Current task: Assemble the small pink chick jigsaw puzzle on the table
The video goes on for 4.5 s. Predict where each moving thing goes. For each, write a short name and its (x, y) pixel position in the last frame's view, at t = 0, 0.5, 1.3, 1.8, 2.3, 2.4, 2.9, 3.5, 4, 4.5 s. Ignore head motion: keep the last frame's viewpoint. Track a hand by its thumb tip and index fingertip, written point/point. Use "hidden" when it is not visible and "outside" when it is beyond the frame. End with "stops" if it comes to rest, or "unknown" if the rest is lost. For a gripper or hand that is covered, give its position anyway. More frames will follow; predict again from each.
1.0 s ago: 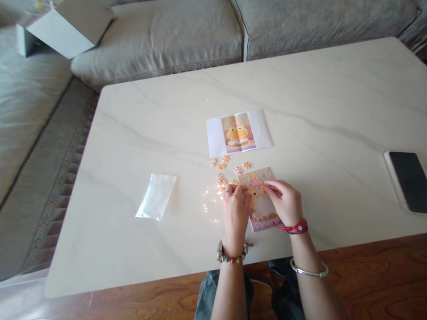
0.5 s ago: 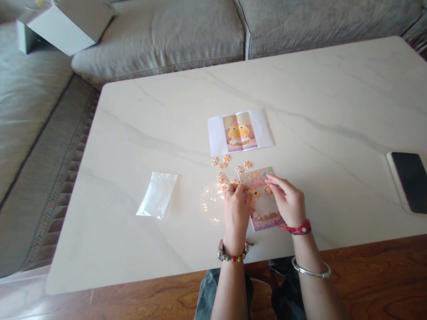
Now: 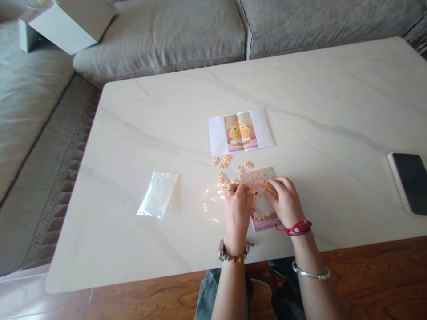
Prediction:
right hand: (268, 191)/(266, 182) (267, 191)/(260, 187) (269, 191)/(261, 186) (272, 189)/(267, 191) (277, 186)/(271, 182) (276, 186)/(270, 184) (274, 188)/(270, 179) stops

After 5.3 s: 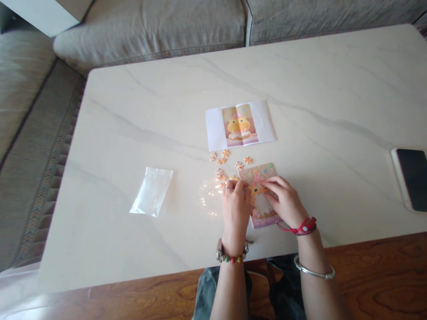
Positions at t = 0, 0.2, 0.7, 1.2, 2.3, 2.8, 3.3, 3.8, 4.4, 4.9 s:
left hand: (246, 191)/(249, 189) (246, 190)/(249, 189) (246, 190)/(249, 189) (246, 190)/(249, 189) (246, 190)/(248, 188) (246, 190)/(249, 189) (246, 190)/(249, 189) (217, 188)/(218, 184) (213, 193)/(215, 187) (214, 191)/(216, 185)
right hand: (269, 192)/(258, 184) (267, 192)/(258, 186) (266, 192)/(258, 190) (266, 192)/(258, 191) (268, 188)/(266, 190) (267, 187)/(266, 185) (268, 191)/(267, 185) (277, 186)/(276, 183) (247, 200)/(242, 193) (238, 182)/(233, 182)

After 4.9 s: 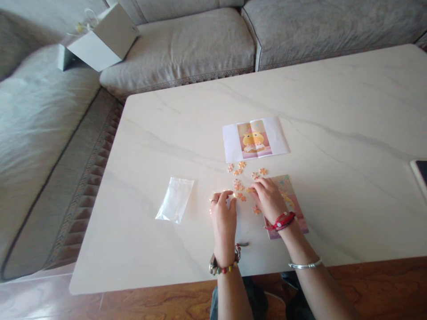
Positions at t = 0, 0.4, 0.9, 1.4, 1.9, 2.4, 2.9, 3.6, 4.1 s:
yellow-orange jigsaw piece: (250, 189) (287, 196) (278, 196) (278, 199) (279, 199) (280, 202) hidden hidden hidden
pink-orange jigsaw piece: (257, 210) (257, 210) hidden hidden hidden hidden (258, 210) (288, 201) (292, 209)
left hand: (232, 200)/(234, 195) (240, 198)/(241, 193) (264, 198)/(262, 187) (271, 195)/(265, 182) (270, 193)/(262, 181) (260, 194)/(254, 180) (237, 199)/(237, 195) (239, 201)/(240, 194) (261, 211)/(260, 203)
right hand: (254, 192)/(249, 192) (290, 198)/(287, 199) (283, 197)/(276, 198) (285, 200)/(275, 197) (289, 204)/(277, 200) (297, 196)/(286, 189) (260, 215)/(256, 211) (292, 204)/(290, 202) (299, 215)/(297, 212)

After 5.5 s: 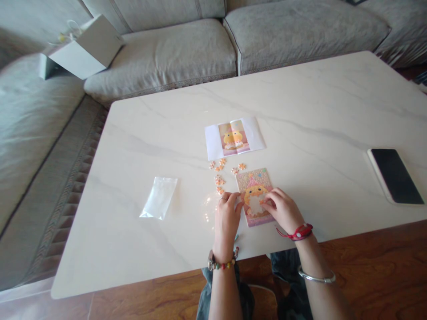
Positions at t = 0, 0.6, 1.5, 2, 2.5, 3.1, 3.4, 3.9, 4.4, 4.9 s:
pink-orange jigsaw piece: (262, 203) (248, 205) (234, 207) stops
orange jigsaw piece: (223, 193) (223, 193) (223, 193) (223, 193) (223, 193) (232, 196) (244, 193) (227, 202) (227, 202) hidden
left hand: (240, 203)/(242, 197) (221, 201)/(220, 194) (222, 201)/(223, 196) (223, 201)/(223, 198) (226, 201)/(226, 198) (231, 198)/(231, 200) (241, 198)/(243, 193) (221, 199)/(220, 193) (218, 183)/(214, 180) (218, 181)/(219, 181)
right hand: (264, 203)/(265, 205) (253, 206)/(249, 207) (256, 194)/(249, 193) (261, 194)/(255, 193) (273, 190)/(267, 189) (272, 191)/(268, 190) (267, 194)/(265, 193) (272, 192)/(269, 191) (276, 191)/(272, 191) (279, 192)/(273, 193)

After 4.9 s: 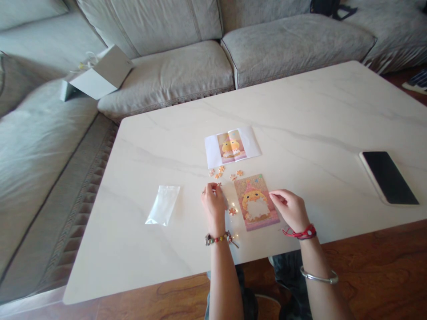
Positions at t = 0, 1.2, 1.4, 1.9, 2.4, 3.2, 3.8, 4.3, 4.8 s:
pink and white jigsaw piece: (214, 188) (265, 200) (268, 206) (268, 210) (264, 207) (254, 212) (252, 215) stops
left hand: (217, 187)/(219, 187) (239, 202)/(240, 196) (240, 206)/(239, 196) (241, 207)/(240, 196) (240, 206)/(240, 196) (241, 206)/(240, 196) (240, 206)/(240, 196) (240, 206)/(240, 196) (213, 205)/(212, 198)
right hand: (274, 196)/(270, 197) (269, 206)/(263, 202) (271, 209)/(269, 210) (269, 211)/(270, 214) (268, 212)/(265, 207) (256, 212)/(253, 215) (254, 214)/(252, 216) (253, 214)/(249, 218) (266, 199)/(261, 201)

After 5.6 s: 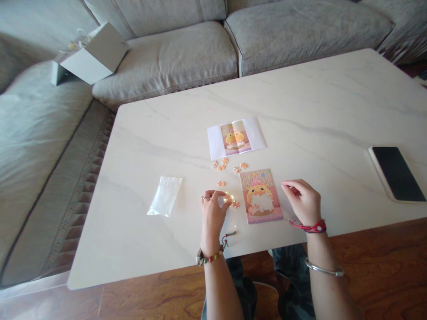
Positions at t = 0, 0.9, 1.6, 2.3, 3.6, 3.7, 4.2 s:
white patterned jigsaw piece: (237, 169) (237, 169) (237, 170) (263, 198) (262, 202) stops
left hand: (226, 202)/(226, 197) (221, 186)/(217, 181) (216, 190)/(214, 185) (225, 193)/(225, 187) (245, 202)/(239, 188) stops
right hand: (287, 187)/(282, 187) (279, 190)/(274, 189) (242, 171)/(238, 167) (268, 200)/(268, 202) (264, 204)/(262, 208) stops

